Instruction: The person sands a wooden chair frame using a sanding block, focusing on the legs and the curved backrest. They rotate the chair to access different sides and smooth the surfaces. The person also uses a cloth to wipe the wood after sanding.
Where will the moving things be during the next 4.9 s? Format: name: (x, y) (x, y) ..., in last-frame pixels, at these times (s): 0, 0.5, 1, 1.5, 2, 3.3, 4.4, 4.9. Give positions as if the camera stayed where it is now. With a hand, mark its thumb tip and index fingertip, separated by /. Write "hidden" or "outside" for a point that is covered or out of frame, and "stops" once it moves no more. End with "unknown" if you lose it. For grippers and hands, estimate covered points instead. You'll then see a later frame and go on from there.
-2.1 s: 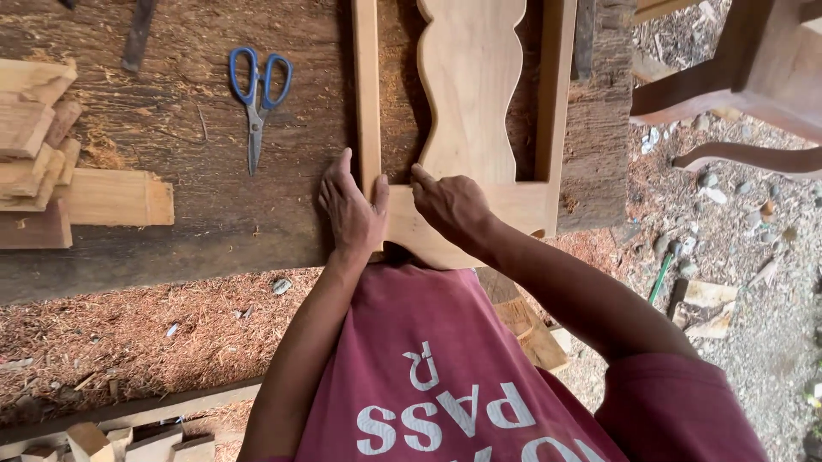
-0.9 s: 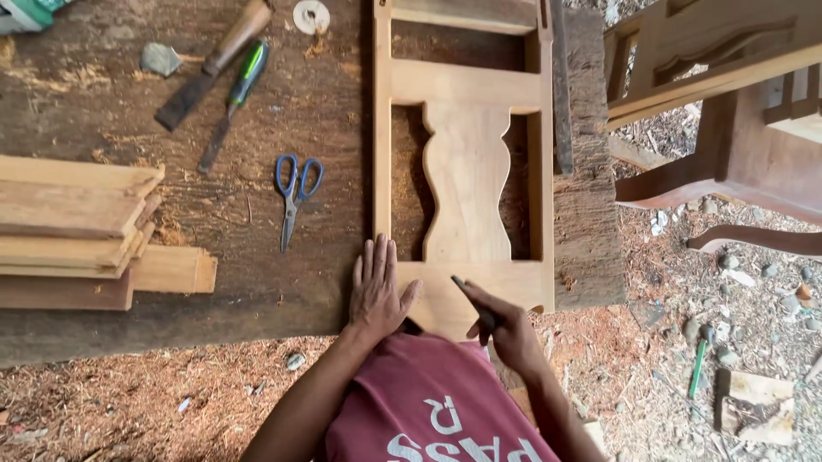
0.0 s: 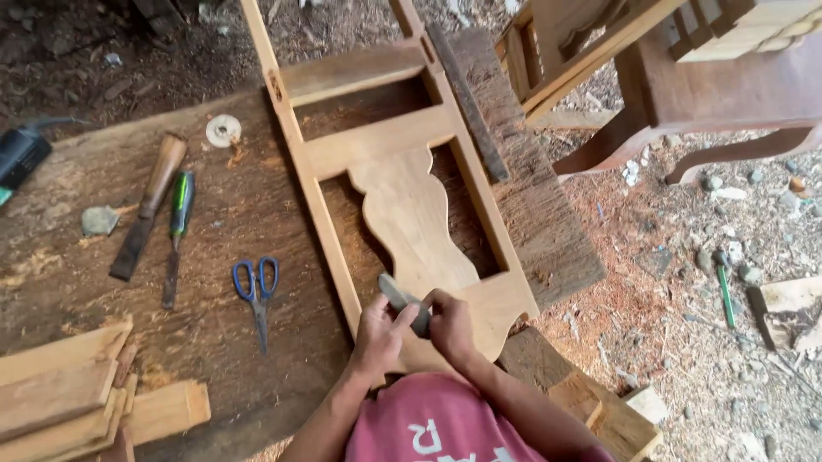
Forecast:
folded sandpaper sanding block: (403, 303) (267, 188) (277, 140) (296, 170) (284, 131) (281, 117) (303, 192) (306, 187)
left hand: (419, 305)/(412, 306) (281, 189)/(281, 191) (273, 141)/(279, 151) (299, 160)/(298, 180) (284, 129)/(287, 142) (279, 117)/(270, 120) (297, 182)/(307, 194) (297, 182)/(314, 195)
right hand: (435, 310)/(419, 311) (445, 261)/(434, 235) (442, 264)/(437, 238) stops

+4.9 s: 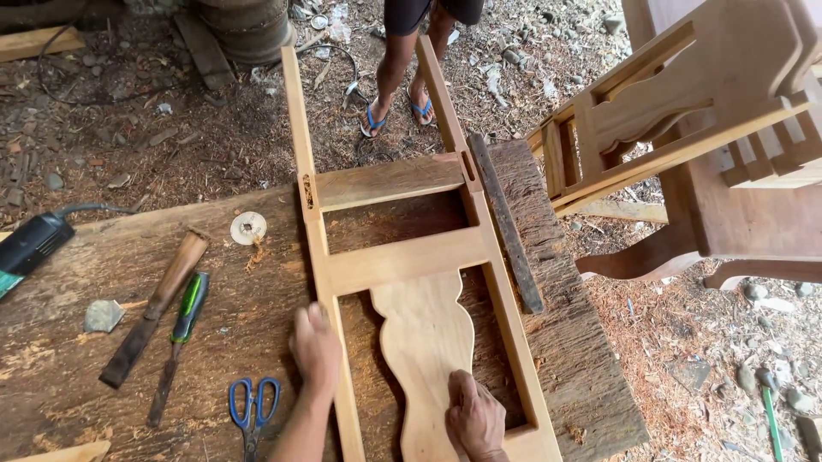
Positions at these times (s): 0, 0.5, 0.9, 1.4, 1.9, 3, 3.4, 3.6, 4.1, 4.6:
folded sandpaper sanding block: (319, 314) (322, 281) (346, 442) (305, 233) (326, 342) (347, 451) (341, 446) outside (334, 424) outside
left hand: (310, 309)/(326, 322) (311, 281)/(316, 290) (342, 432)/(337, 434) (312, 271)/(308, 267) (320, 350)/(321, 345) (343, 456)/(335, 456) (342, 455)/(326, 445) outside (334, 433)/(323, 426) outside
right hand: (460, 408)/(456, 380) (461, 408)/(454, 386) (463, 401)/(455, 381) (456, 401)/(460, 381) (465, 399)/(460, 370) (486, 446)/(479, 413) (497, 452)/(482, 421) (489, 459)/(487, 432) (489, 458)/(482, 425) outside

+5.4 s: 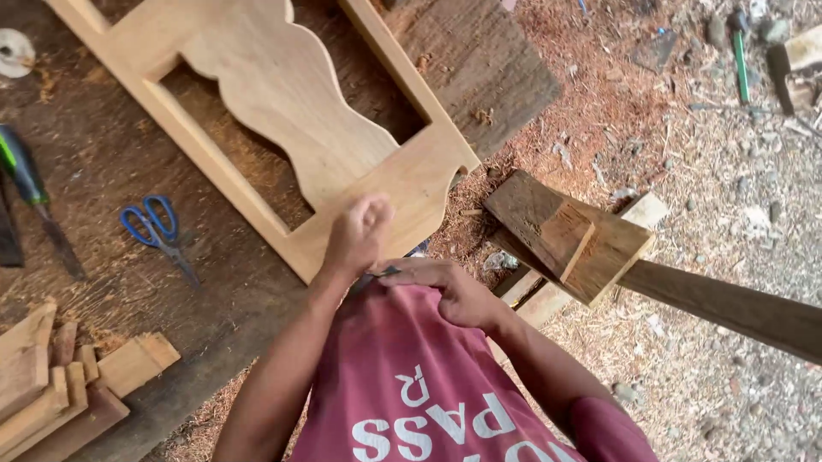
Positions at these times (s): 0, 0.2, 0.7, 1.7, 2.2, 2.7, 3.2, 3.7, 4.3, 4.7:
folded sandpaper sanding block: (383, 272) (437, 241) (434, 185) (352, 245) (350, 201) (254, 239) (325, 231) (331, 241) (300, 250) (351, 215)
left hand: (394, 210)/(386, 203) (417, 164)/(395, 128) (330, 156)/(309, 111) (227, 166)/(189, 130) (228, 165)/(181, 128) (274, 227)/(292, 217) (275, 192)/(295, 179) (260, 152)/(242, 134) (257, 149)/(237, 133) (251, 144)/(237, 138)
right hand: (436, 301)/(381, 281) (448, 286)/(413, 231) (404, 221)/(407, 156) (330, 271)/(325, 214) (322, 224)/(355, 178) (258, 304)/(280, 225) (311, 280)/(284, 213) (316, 285)/(307, 220) (281, 297)/(278, 235) (327, 249)/(334, 192)

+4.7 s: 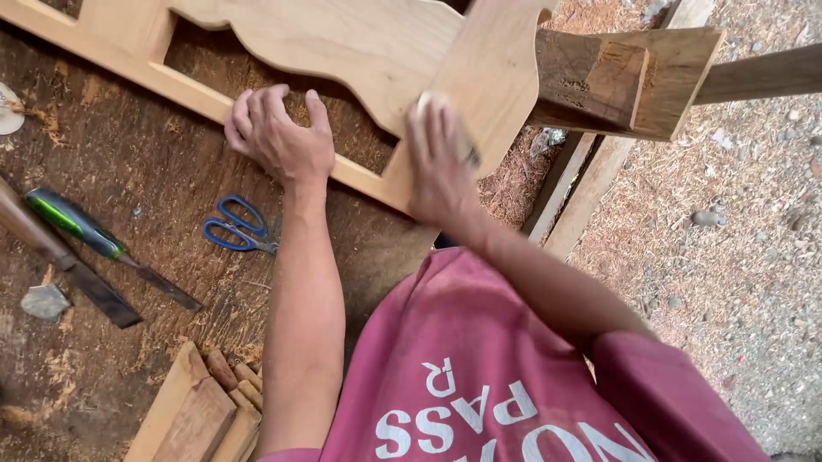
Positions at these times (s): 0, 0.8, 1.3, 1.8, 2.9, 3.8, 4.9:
folded sandpaper sanding block: (447, 128) (440, 176) (498, 88) (518, 86) (497, 167) (510, 153) (530, 145)
right hand: (432, 180)/(421, 109) (418, 230)/(406, 164) (469, 134)/(469, 70) (474, 136)/(488, 59) (456, 200)/(482, 136) (475, 194)/(495, 119) (486, 179)/(519, 112)

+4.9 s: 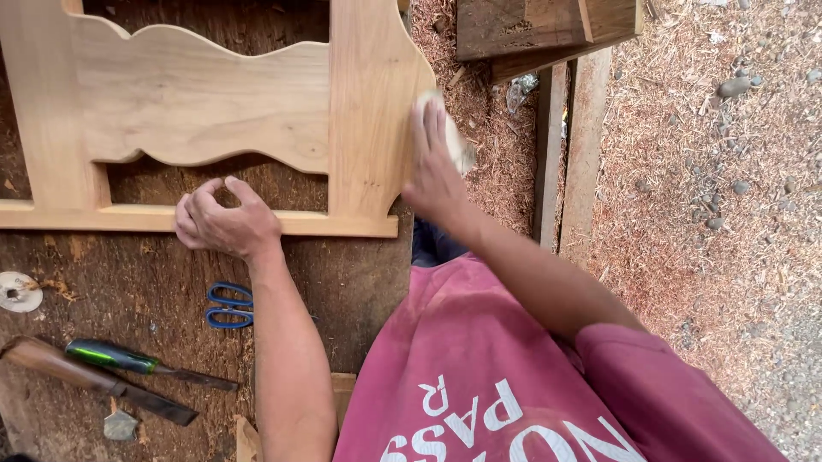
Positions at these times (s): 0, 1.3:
folded sandpaper sanding block: (444, 131) (418, 164)
right hand: (422, 180)/(418, 106) (407, 216)/(371, 162)

